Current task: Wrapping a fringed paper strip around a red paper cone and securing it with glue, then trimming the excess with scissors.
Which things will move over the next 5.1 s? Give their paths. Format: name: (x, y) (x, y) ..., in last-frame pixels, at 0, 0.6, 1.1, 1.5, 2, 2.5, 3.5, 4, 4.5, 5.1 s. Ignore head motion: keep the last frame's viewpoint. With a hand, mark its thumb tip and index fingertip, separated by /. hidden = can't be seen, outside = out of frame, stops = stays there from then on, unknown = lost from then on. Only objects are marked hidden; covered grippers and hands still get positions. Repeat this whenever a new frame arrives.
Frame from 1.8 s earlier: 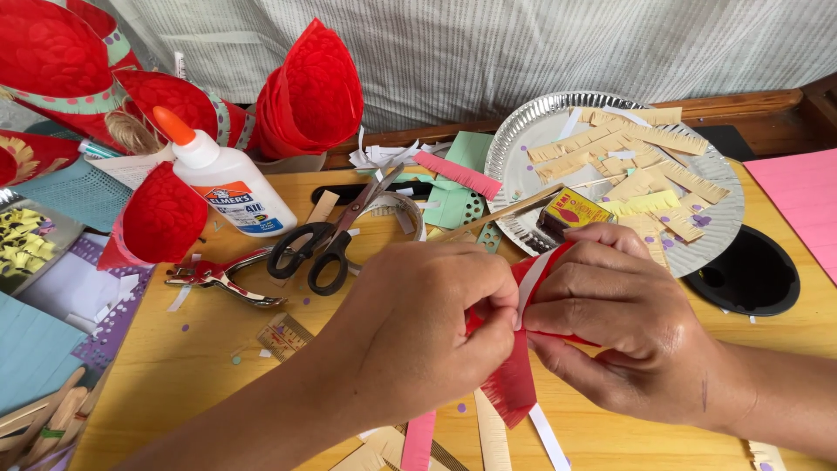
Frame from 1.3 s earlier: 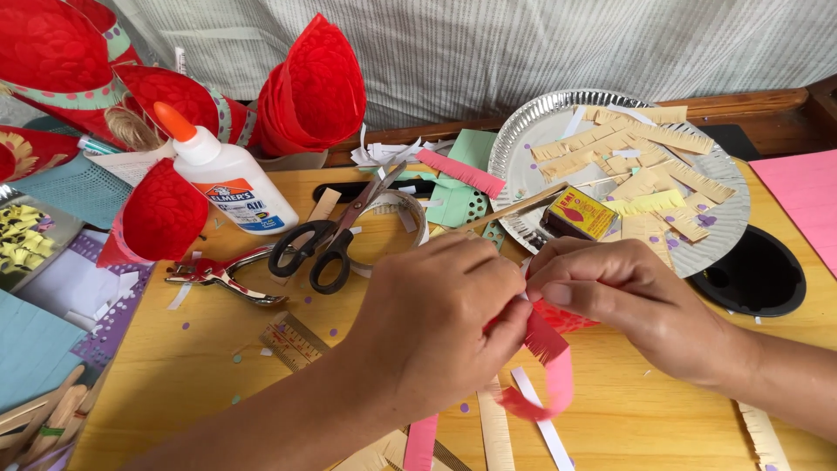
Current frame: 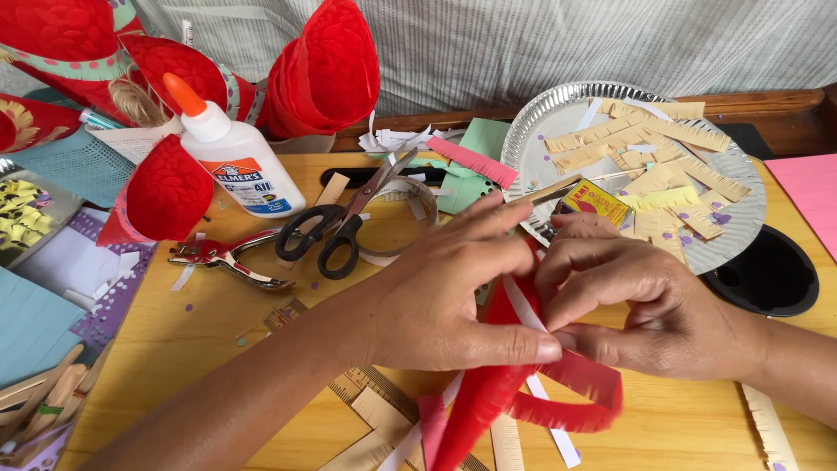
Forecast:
red paper cone: (494, 360) (500, 376) (509, 375) (501, 373) (496, 377) (475, 386) (485, 385) (481, 386) (486, 382) (496, 374)
long pink fringed paper strip: (599, 399) (596, 389) (593, 368) (595, 370) (566, 360) (557, 369) (562, 368) (560, 366) (563, 360) (554, 354)
white tape backing strip: (522, 305) (515, 316) (513, 307) (509, 302) (503, 307) (497, 307) (497, 310) (495, 310) (505, 314) (520, 319)
left hand: (548, 358)/(513, 308) (527, 328)/(525, 327) (513, 312)/(507, 318) (515, 309)/(502, 317) (518, 334)/(515, 337) (519, 329)/(509, 334) (506, 335)/(500, 338) (509, 330)/(508, 342) (513, 309)/(512, 326) (497, 301)/(485, 324)
right hand: (553, 342)/(548, 349) (540, 361)/(541, 370) (549, 335)/(544, 357) (569, 317)/(552, 346) (537, 343)/(539, 347) (531, 343)/(528, 337) (527, 339)/(528, 336) (528, 340)/(530, 336) (527, 326)/(531, 328) (528, 324)/(518, 328)

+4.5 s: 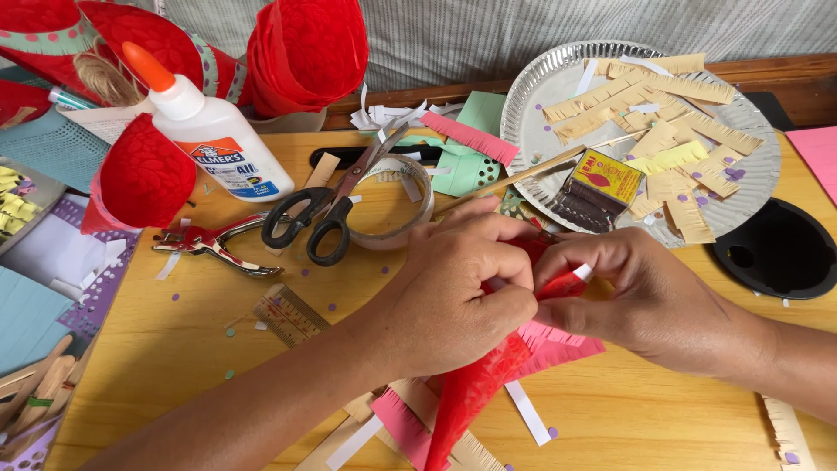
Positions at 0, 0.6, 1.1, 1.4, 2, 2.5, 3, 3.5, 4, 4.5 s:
red paper cone: (484, 370) (495, 362) (494, 365) (497, 374) (498, 364) (508, 331) (521, 351) (557, 365) (510, 296) (494, 230)
long pink fringed paper strip: (565, 347) (556, 342) (566, 354) (566, 357) (568, 354) (565, 338) (593, 372) (473, 377) (608, 344) hidden
white tape backing strip: (505, 300) (519, 306) (520, 314) (518, 308) (513, 298) (471, 279) (419, 215) (377, 174) (399, 199) (399, 199)
left hand: (513, 294)/(511, 313) (495, 287)/(483, 312) (501, 289)/(490, 327) (507, 303)/(491, 330) (488, 300)/(490, 313) (417, 264)/(404, 288) (322, 177)/(325, 198) (248, 139)/(230, 164) (325, 149)/(262, 218) (618, 283)/(612, 271)
right hand: (527, 312)/(532, 314) (529, 310)/(517, 314) (528, 321)/(525, 313) (527, 317)/(524, 312) (530, 323)/(527, 311) (565, 323)/(560, 340) (579, 350)/(588, 362) (610, 345)/(615, 360) (603, 289)/(587, 281) (603, 259)/(585, 224)

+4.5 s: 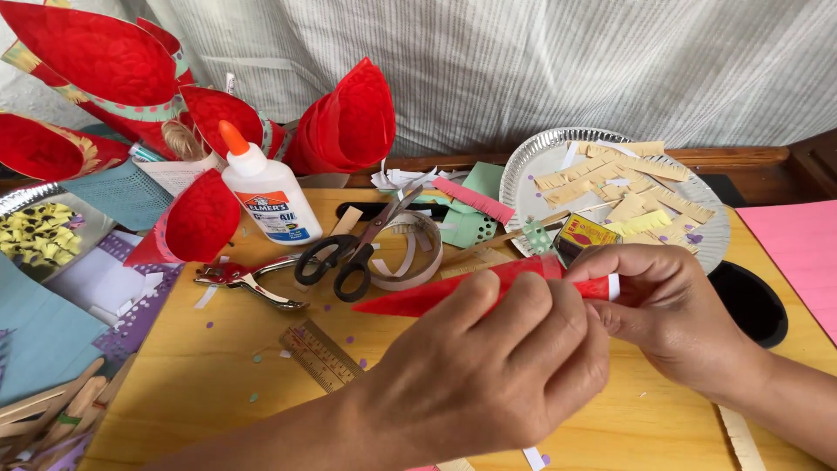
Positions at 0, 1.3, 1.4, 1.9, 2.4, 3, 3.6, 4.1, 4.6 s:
red paper cone: (490, 281) (526, 289) (501, 294) (539, 265) (541, 266) (544, 258) (542, 260) (519, 294) (557, 236)
long pink fringed paper strip: hidden (569, 386) (596, 392) (580, 375) (542, 327) (536, 328) (533, 336) (541, 338) (523, 337)
left hand: (582, 320)/(579, 312) (579, 367)/(586, 361) (585, 390)/(582, 392) (551, 362)/(549, 339) (525, 288)/(526, 283) (526, 282)/(523, 277) (520, 283)/(522, 276) (531, 310)/(538, 274) (492, 329)/(578, 291)
right hand: (582, 309)/(567, 280) (546, 366)/(511, 305) (557, 366)/(518, 315) (565, 328)/(552, 316) (552, 326)/(558, 322) (549, 332)/(545, 327) (545, 344)/(548, 325) (544, 328)/(534, 324) (542, 336)/(527, 319)

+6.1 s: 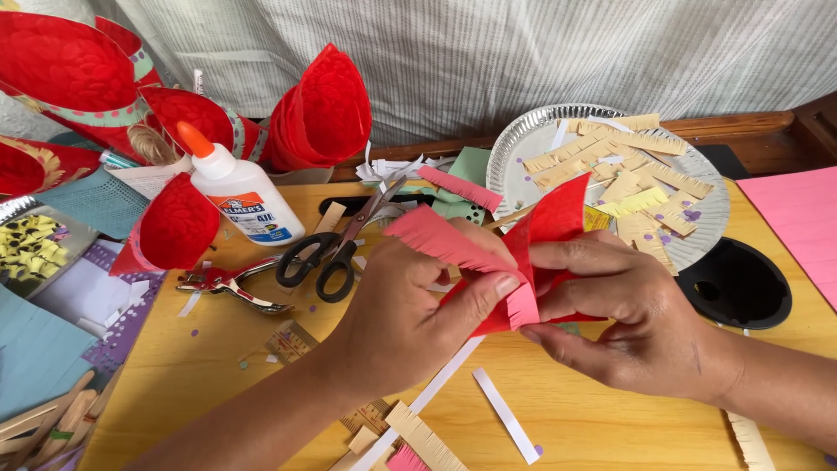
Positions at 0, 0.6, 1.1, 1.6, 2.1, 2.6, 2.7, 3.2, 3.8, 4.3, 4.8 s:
red paper cone: (523, 255) (478, 313) (544, 257) (545, 271) (545, 271) (545, 269) (542, 270) (549, 261) (532, 259) (523, 274) (524, 267)
long pink fringed paper strip: (464, 253) (520, 317) (512, 307) (489, 411) (520, 419) (466, 264) (473, 263) (467, 381) (554, 392) (534, 366) (539, 352)
left hand: (509, 271)/(514, 272) (521, 303)/(522, 300) (517, 296)/(553, 287) (545, 339)/(550, 342) (547, 337)/(559, 351) (520, 290)/(519, 276) (517, 284)/(518, 269) (528, 295)/(538, 313) (537, 315)/(545, 334) (526, 308)/(531, 305) (509, 295)/(510, 291)
right hand: (527, 331)/(527, 326) (499, 369)/(488, 355) (520, 334)/(520, 325) (529, 328)/(534, 325) (531, 328)/(536, 312) (521, 342)/(530, 331) (521, 341)/(539, 334) (530, 333)/(541, 323) (534, 326)/(529, 231) (533, 326)/(518, 225) (533, 332)/(537, 215)

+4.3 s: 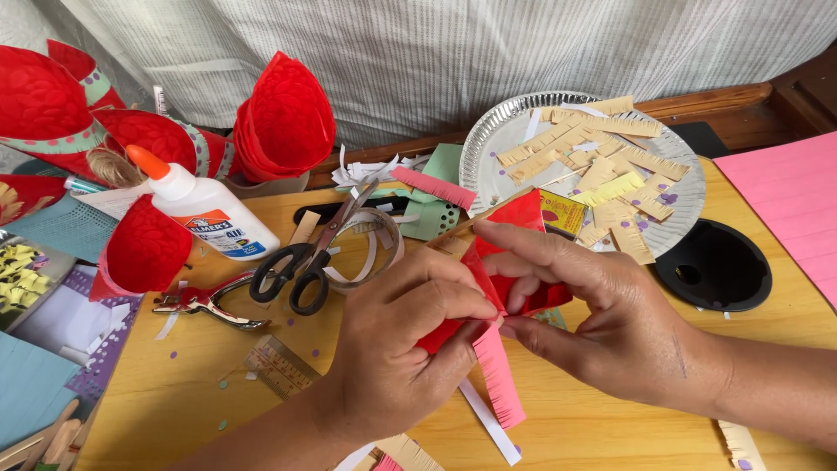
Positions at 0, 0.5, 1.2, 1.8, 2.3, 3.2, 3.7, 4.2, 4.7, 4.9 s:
red paper cone: (487, 277) (486, 270) (488, 269) (502, 276) (470, 319) (460, 359) (459, 374) (461, 363) stops
long pink fringed paper strip: (498, 373) (504, 358) (505, 360) (504, 353) (563, 369) (452, 250) (438, 270) (431, 261) stops
left hand: (490, 312)/(491, 310) (472, 301)/(471, 297) (468, 297)/(462, 294) (481, 299)/(472, 299) (501, 315)/(494, 257) (470, 281)/(473, 285) (467, 299)/(470, 316) (457, 281)/(446, 291) (457, 274)/(452, 281) (458, 273)/(452, 282)
right hand: (504, 328)/(479, 226) (502, 334)/(495, 215) (507, 334)/(505, 225) (506, 320)/(510, 206) (503, 320)/(500, 201) (500, 322)/(489, 195) (504, 337)/(504, 192) stops

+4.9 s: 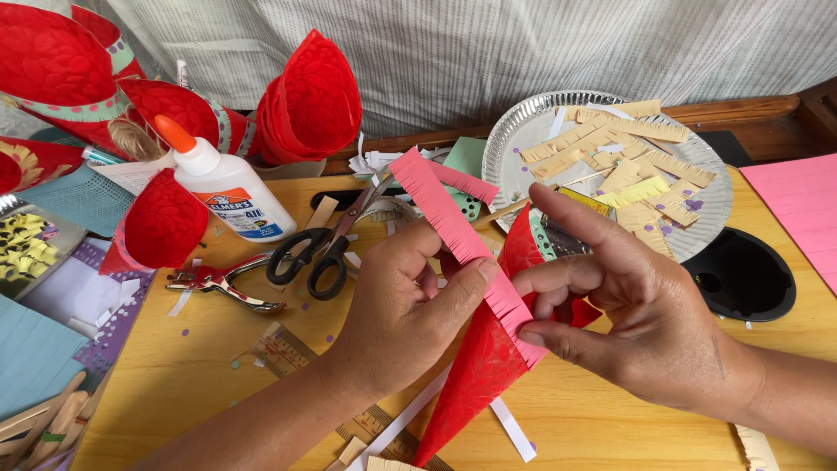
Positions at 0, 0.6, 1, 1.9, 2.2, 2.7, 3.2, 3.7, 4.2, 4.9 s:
red paper cone: (484, 356) (485, 363) (501, 358) (503, 361) (498, 361) (475, 360) (491, 373) (496, 364) (494, 362) (487, 363)
long pink fringed paper strip: (463, 246) (470, 252) (465, 257) (472, 263) (473, 261) (482, 272) (498, 318) (520, 314) (504, 285) (507, 296)
left hand: (487, 266)/(480, 274) (499, 276)/(486, 290) (502, 278)/(479, 308) (498, 274)/(493, 283) (495, 271)/(494, 277) (501, 279)/(496, 277) (510, 285)/(502, 294) (510, 284)/(503, 283) (506, 277)/(502, 278) (510, 281)/(508, 275)
right hand: (530, 338)/(540, 189) (528, 325)/(527, 194) (552, 277)/(519, 194) (533, 330)/(523, 185) (534, 336)/(524, 187) (528, 336)/(524, 251) (532, 328)/(504, 244) (528, 342)/(494, 255) (530, 337)/(512, 219) (527, 337)/(526, 198)

